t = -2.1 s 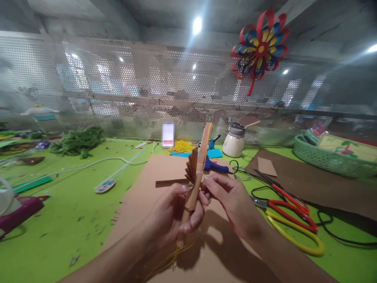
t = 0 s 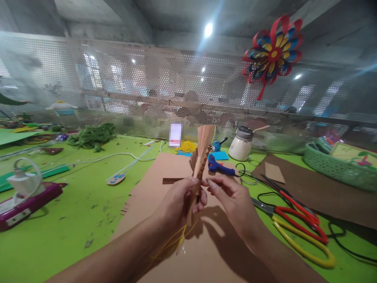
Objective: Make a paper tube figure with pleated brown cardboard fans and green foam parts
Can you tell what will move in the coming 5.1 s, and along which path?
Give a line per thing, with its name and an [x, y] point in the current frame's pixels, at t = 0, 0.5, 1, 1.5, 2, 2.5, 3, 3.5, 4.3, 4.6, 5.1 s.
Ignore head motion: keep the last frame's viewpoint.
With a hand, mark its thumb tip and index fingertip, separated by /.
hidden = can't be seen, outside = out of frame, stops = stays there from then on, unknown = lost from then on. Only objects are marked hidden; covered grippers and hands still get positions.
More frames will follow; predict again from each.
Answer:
paper tube figure with pleated brown fans and yellow string: [198, 175] [202, 173] [203, 173] [207, 175] [205, 176] [204, 177] [199, 174] [199, 173] [205, 176] [203, 176] [196, 174]
left hand: [197, 180]/[207, 187] [205, 186]/[209, 190] [205, 185]/[206, 191] [210, 185]/[210, 195] [211, 185]/[210, 196] [208, 185]/[209, 198] [205, 183]/[201, 196] [203, 183]/[201, 194] [208, 189]/[208, 199] [208, 185]/[205, 198] [201, 180]/[200, 193]
right hand: [209, 183]/[204, 183] [208, 183]/[204, 184] [212, 178]/[210, 182] [216, 175]/[215, 178] [212, 177]/[212, 180] [209, 177]/[210, 180] [208, 179]/[209, 180] [207, 181]/[205, 187] [208, 178]/[208, 185] [207, 179]/[208, 187] [206, 182]/[206, 190]

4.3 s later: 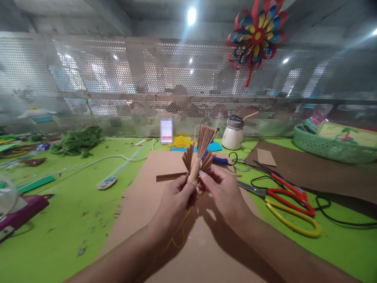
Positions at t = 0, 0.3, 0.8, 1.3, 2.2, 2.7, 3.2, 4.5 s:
paper tube figure with pleated brown fans and yellow string: [195, 170] [194, 171] [187, 169] [185, 168] [189, 168] [182, 166] [176, 165] [191, 153]
left hand: [199, 182]/[200, 193] [199, 178]/[197, 191] [192, 174]/[192, 187] [190, 174]/[193, 183] [190, 175]/[197, 180] [190, 173]/[190, 175] [185, 169]/[187, 174] unknown
right hand: [198, 172]/[199, 178] [197, 172]/[199, 181] [196, 176]/[198, 184] [196, 177]/[196, 184] [201, 170]/[200, 180] [195, 178]/[195, 190] [192, 179]/[195, 192] [193, 188]/[187, 186]

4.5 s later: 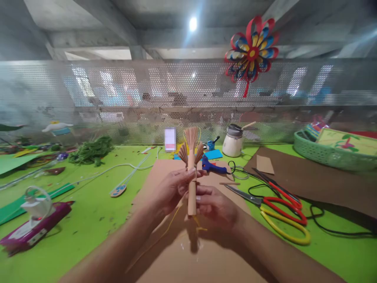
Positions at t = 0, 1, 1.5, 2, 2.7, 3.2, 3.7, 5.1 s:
paper tube figure with pleated brown fans and yellow string: [191, 169] [181, 167] [179, 168] [174, 167] [181, 168] stops
right hand: [193, 201]/[188, 198] [198, 197]/[195, 199] [185, 201]/[186, 211] [201, 197]/[199, 196] [198, 203]/[192, 198] [207, 188]/[201, 189] [194, 194]/[192, 197] [198, 199]/[195, 205]

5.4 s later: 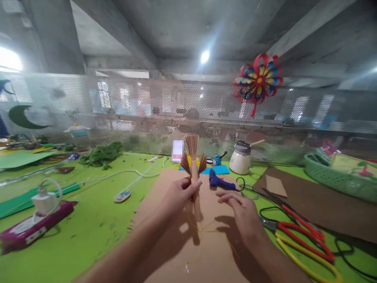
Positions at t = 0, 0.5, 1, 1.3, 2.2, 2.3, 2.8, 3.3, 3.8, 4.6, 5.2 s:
paper tube figure with pleated brown fans and yellow string: [194, 174] [198, 175] [197, 176] [197, 177] [202, 179] [202, 179] [202, 178] [203, 176] [204, 178] [198, 174] [209, 179]
left hand: [203, 182]/[201, 191] [207, 185]/[205, 192] [206, 185]/[205, 190] [206, 187]/[204, 190] [201, 180]/[207, 188] [201, 180]/[207, 188] [200, 181]/[204, 187] [200, 183]/[205, 186] [201, 184]/[213, 190] [199, 179]/[206, 182] [206, 185]/[213, 190]
right hand: [223, 199]/[217, 201] [233, 192]/[231, 189] [221, 192]/[219, 195] [206, 206]/[203, 215] [199, 216]/[198, 229] [199, 216]/[198, 229] [200, 217]/[201, 233] [199, 217]/[202, 233] [200, 217]/[202, 233] [205, 206]/[203, 222] [232, 175]/[223, 177]

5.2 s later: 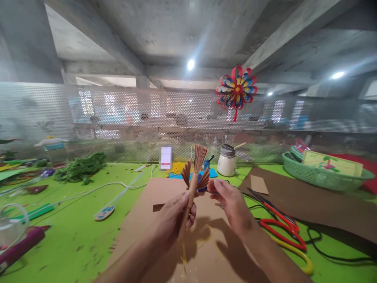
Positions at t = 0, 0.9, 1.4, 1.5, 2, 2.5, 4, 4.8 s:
paper tube figure with pleated brown fans and yellow string: [193, 187] [187, 183] [155, 188] [153, 201] [161, 195] [167, 190] [168, 195] [166, 203]
folded dark brown cardboard strip: [160, 208] [160, 208] [160, 208] [160, 208] [160, 208] hidden [196, 203] [196, 211]
left hand: [191, 194]/[198, 198] [190, 192]/[193, 200] [154, 192]/[163, 192] [153, 203]/[161, 201] [162, 198]/[167, 198] [173, 191]/[176, 189] [173, 202]/[173, 208] [165, 198]/[163, 198]
right hand: [214, 181]/[207, 184] [220, 176]/[212, 180] outside outside [190, 260]/[191, 273] [180, 245]/[176, 220] [206, 218]/[209, 224] [208, 224]/[209, 229]

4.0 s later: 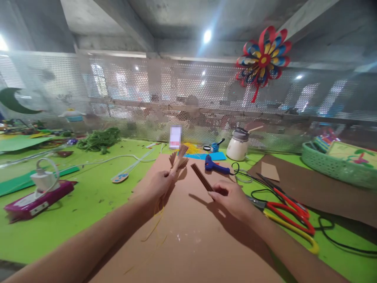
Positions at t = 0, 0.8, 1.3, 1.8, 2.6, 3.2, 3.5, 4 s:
paper tube figure with pleated brown fans and yellow string: [175, 167] [173, 175] [172, 173] [172, 176] [174, 173] [172, 174] [173, 173] [175, 170]
folded dark brown cardboard strip: [201, 178] [202, 185] [202, 185] [201, 187] stops
left hand: [180, 174]/[179, 180] [172, 170]/[170, 170] [177, 176]/[176, 180] [171, 166]/[167, 173] [172, 169]/[170, 171] [171, 167]/[169, 175] [173, 170]/[169, 180] [178, 176]/[172, 186]
right hand: [210, 192]/[213, 197] [212, 197]/[213, 202] [214, 194]/[213, 197] [214, 197]/[215, 201] [211, 188]/[213, 187] [218, 182]/[220, 194] [219, 184]/[213, 179] [224, 179]/[218, 182]

